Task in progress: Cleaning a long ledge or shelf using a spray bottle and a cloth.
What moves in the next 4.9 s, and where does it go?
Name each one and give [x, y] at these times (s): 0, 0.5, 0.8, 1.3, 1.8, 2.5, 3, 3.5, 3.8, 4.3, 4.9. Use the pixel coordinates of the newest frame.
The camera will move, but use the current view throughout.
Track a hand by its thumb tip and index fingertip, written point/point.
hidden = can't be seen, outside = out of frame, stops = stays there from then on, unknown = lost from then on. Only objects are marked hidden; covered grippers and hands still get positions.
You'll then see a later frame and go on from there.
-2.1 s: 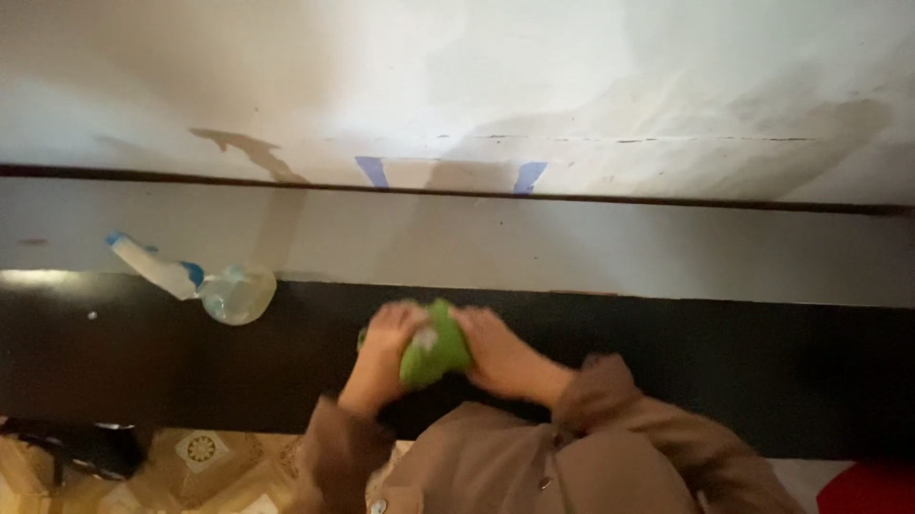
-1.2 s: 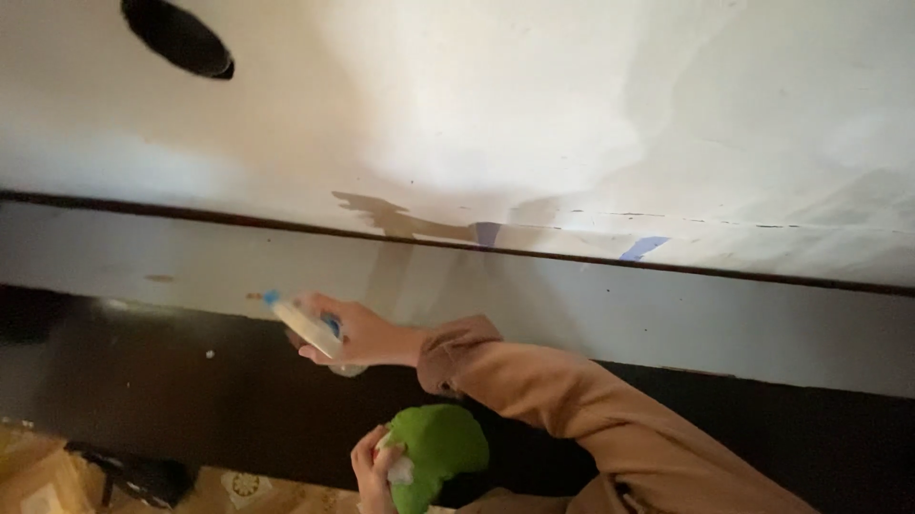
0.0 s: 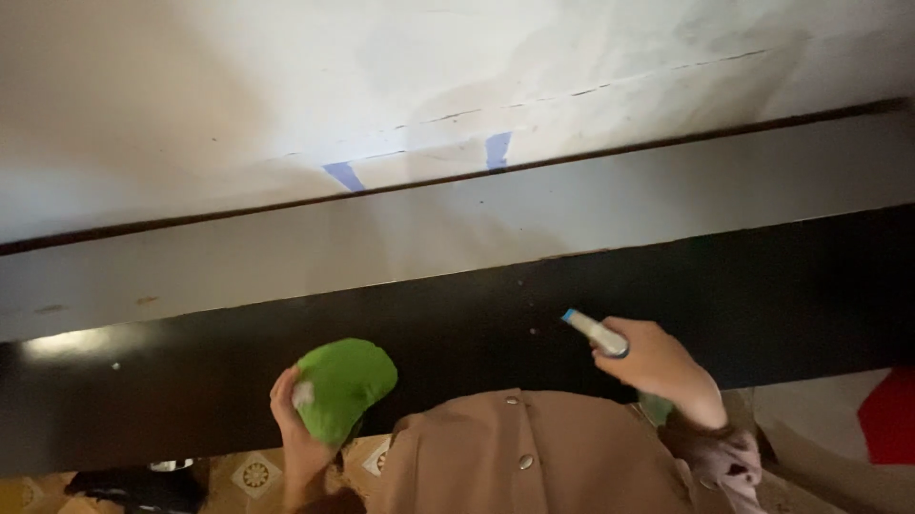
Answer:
clear spray bottle with blue and white trigger: [623, 360] [826, 346] [860, 350] [817, 319] [784, 288] [821, 307] [799, 295] [814, 309] [822, 309] [815, 302] [722, 311]
green cloth with floral patch: [340, 387] [543, 301] [708, 350] [563, 329] [339, 299] [697, 231] [214, 320] [515, 213] [754, 234] [502, 205] [331, 289]
left hand: [347, 405]/[290, 375] [537, 315]/[540, 268] [682, 371]/[732, 324] [548, 343]/[561, 308] [337, 302]/[307, 280] [685, 234]/[697, 198] [222, 310]/[177, 310] [519, 230]/[502, 195] [721, 243]/[759, 202] [504, 217]/[489, 191] [341, 302]/[298, 275]
right hand: [595, 355]/[596, 339] [805, 304]/[826, 282] [868, 321]/[894, 305] [824, 287]/[834, 277] [784, 254]/[790, 246] [839, 282]/[837, 264] [803, 262]/[804, 246] [821, 274]/[832, 251] [835, 285]/[832, 262] [824, 272]/[831, 247] [707, 291]/[706, 255]

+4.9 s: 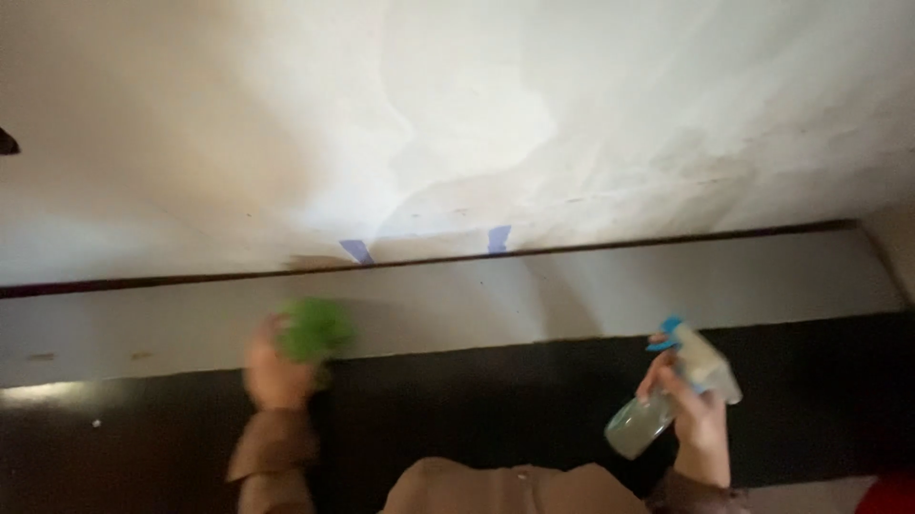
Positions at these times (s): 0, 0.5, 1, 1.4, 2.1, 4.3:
clear spray bottle with blue and white trigger: [672, 393] [580, 407] [463, 362] [341, 368] [345, 305] [422, 343]
green cloth with floral patch: [313, 331] [628, 362] [597, 357] [589, 342] [462, 413] hidden
left hand: [323, 343]/[285, 314] [578, 373]/[594, 329] [481, 400]/[441, 321] [374, 374]/[324, 321] [373, 323]/[319, 259] [456, 347]/[392, 318]
right hand: [665, 370]/[667, 334] [556, 417]/[561, 366] [465, 385]/[497, 312] [555, 364]/[601, 295] [478, 443]/[454, 410] unknown

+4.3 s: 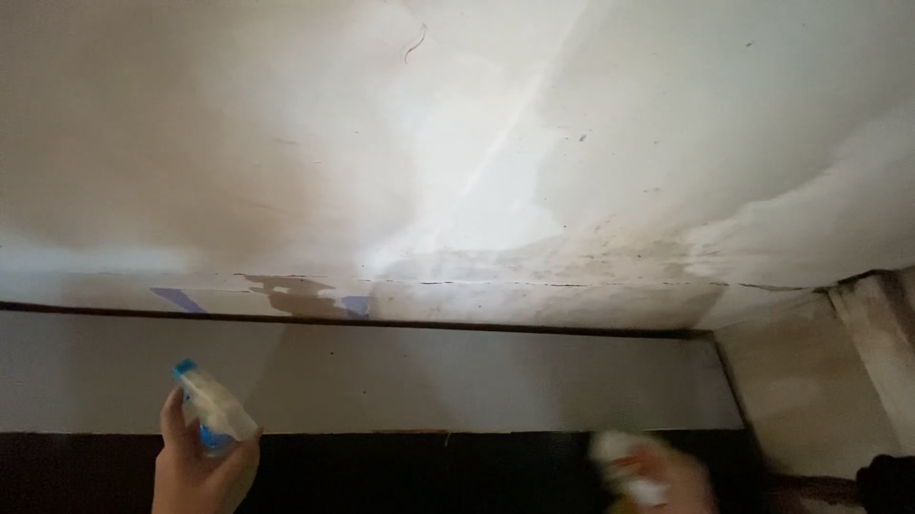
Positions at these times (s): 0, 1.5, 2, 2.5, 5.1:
clear spray bottle with blue and white trigger: [217, 421] [245, 393] [73, 439] hidden hidden
green cloth with floral patch: hidden [460, 400] outside [424, 395] [565, 376]
left hand: [260, 431]/[186, 385] [271, 410]/[218, 357] [138, 432]/[52, 392] unknown

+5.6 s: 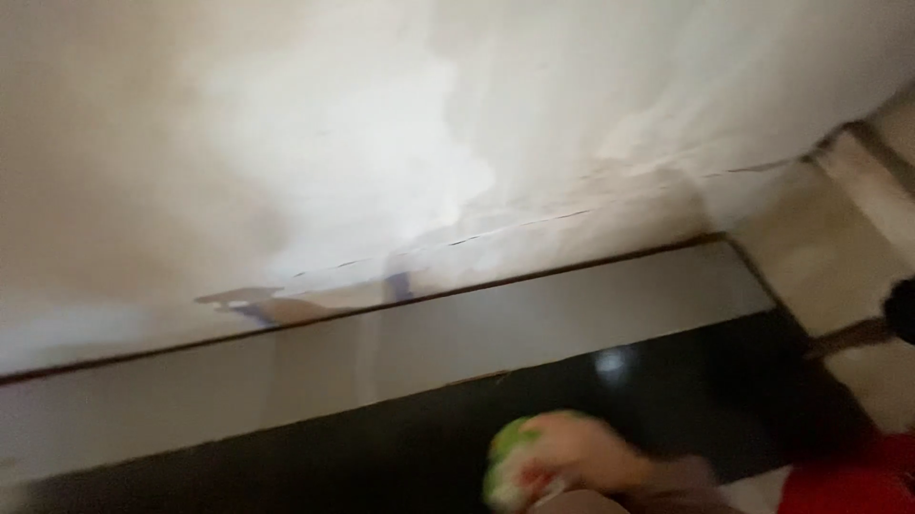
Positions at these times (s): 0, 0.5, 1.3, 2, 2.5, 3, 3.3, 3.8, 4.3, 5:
clear spray bottle with blue and white trigger: hidden outside [367, 418] [236, 492] [390, 372] [460, 359] [467, 356] [544, 364] [497, 365] [512, 358]
green cloth with floral patch: [520, 464] [371, 376] [278, 479] [378, 495] [227, 508] [233, 383] [411, 474] [417, 322] outside [244, 434]
right hand: [553, 490]/[529, 468] [385, 395]/[365, 368] [333, 438]/[300, 403] outside/[185, 506] [348, 386]/[339, 374] [433, 353]/[416, 331] [446, 343]/[427, 320] [522, 346]/[507, 316] [478, 351]/[460, 324] [494, 348]/[478, 322]

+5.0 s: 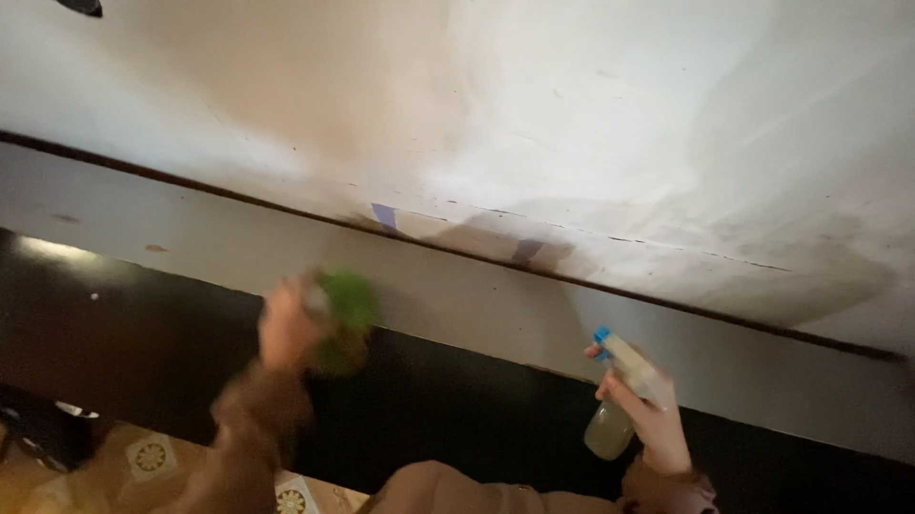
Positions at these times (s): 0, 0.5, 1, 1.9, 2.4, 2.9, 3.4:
clear spray bottle with blue and white trigger: [623, 395] [637, 413] [606, 402] [625, 407] [623, 420] [678, 449] outside
green cloth with floral patch: [339, 318] [177, 354] [214, 380] [261, 441] [311, 242] [367, 430] [396, 290]
left hand: [330, 311]/[315, 272] [181, 367]/[126, 345] [217, 379]/[180, 334] [252, 450]/[242, 392] [306, 250]/[282, 207] [355, 462]/[363, 403] [394, 296]/[392, 248]
right hand: [609, 375]/[603, 340] [624, 402]/[622, 369] [596, 383]/[598, 352] [617, 388]/[620, 352] [613, 402]/[620, 364] [684, 440]/[692, 404] outside/[762, 502]

